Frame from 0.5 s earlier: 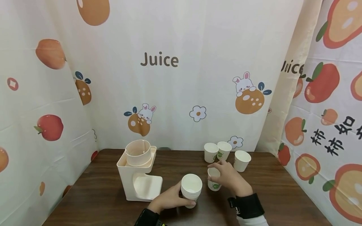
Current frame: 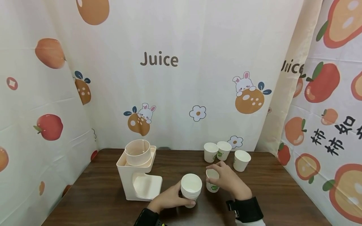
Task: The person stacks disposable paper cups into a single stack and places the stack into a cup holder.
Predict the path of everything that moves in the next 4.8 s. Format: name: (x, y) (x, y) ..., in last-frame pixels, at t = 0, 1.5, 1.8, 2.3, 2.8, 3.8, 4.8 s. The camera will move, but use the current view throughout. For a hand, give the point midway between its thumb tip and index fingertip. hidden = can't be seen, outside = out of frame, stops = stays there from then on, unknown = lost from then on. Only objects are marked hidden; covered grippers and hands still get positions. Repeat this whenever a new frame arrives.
white paper cup with green logo: (213, 181) (209, 170) (209, 170) (206, 169) (197, 173) (191, 182) (190, 185)
right hand: (207, 177) (206, 168) (206, 168) (204, 169) (194, 176) (186, 184) (184, 188)

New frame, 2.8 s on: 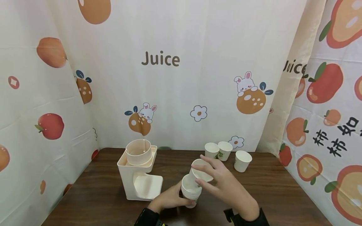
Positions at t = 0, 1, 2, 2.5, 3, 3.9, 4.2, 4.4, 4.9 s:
white paper cup with green logo: (199, 174) (192, 182) (191, 186) (191, 186) (192, 184) stops
right hand: (195, 176) (186, 184) (185, 188) (188, 183) (202, 171) (219, 166) (223, 164) (227, 163) (234, 158)

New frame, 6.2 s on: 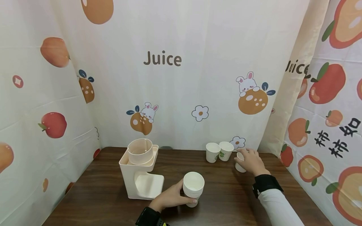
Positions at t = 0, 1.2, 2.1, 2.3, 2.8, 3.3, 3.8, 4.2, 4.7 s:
white paper cup with green logo: (241, 162) (240, 164) (230, 166) (227, 167) (222, 168) (219, 170) (212, 170) (201, 171) (196, 176)
right hand: (237, 156) (237, 158) (227, 159) (224, 160) (219, 162) (216, 164) (209, 166) (196, 171) (190, 176)

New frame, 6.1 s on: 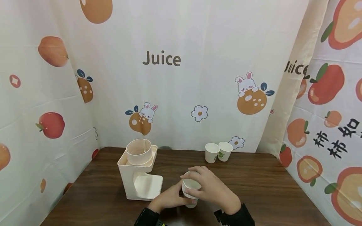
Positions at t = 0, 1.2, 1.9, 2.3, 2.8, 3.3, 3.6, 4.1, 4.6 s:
right hand: (183, 186) (196, 176) (204, 169) (208, 161) (211, 153) (210, 149) (208, 147) (206, 148) (206, 149)

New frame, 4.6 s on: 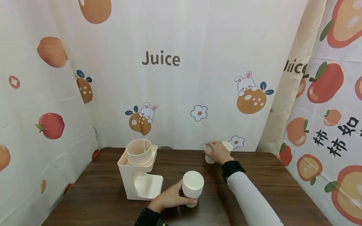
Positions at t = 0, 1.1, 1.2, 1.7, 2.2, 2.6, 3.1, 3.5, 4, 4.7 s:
white paper cup with green logo: (209, 154) (211, 163) (211, 165) (212, 172) (213, 177) (213, 177) (213, 178) (215, 175) (218, 169) (210, 166)
right hand: (206, 149) (207, 158) (207, 160) (208, 167) (208, 171) (208, 171) (208, 171) (211, 168) (216, 163) (212, 163)

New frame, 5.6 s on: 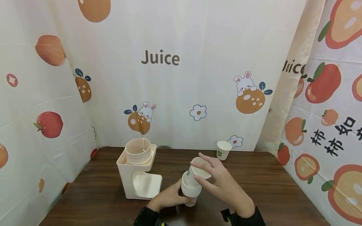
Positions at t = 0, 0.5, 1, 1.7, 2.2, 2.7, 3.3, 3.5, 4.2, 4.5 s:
white paper cup with green logo: (197, 172) (194, 176) (192, 180) stops
right hand: (194, 173) (189, 178) (186, 182) (185, 185) (186, 184) (189, 180) (200, 172) (202, 171) (210, 163) (212, 160)

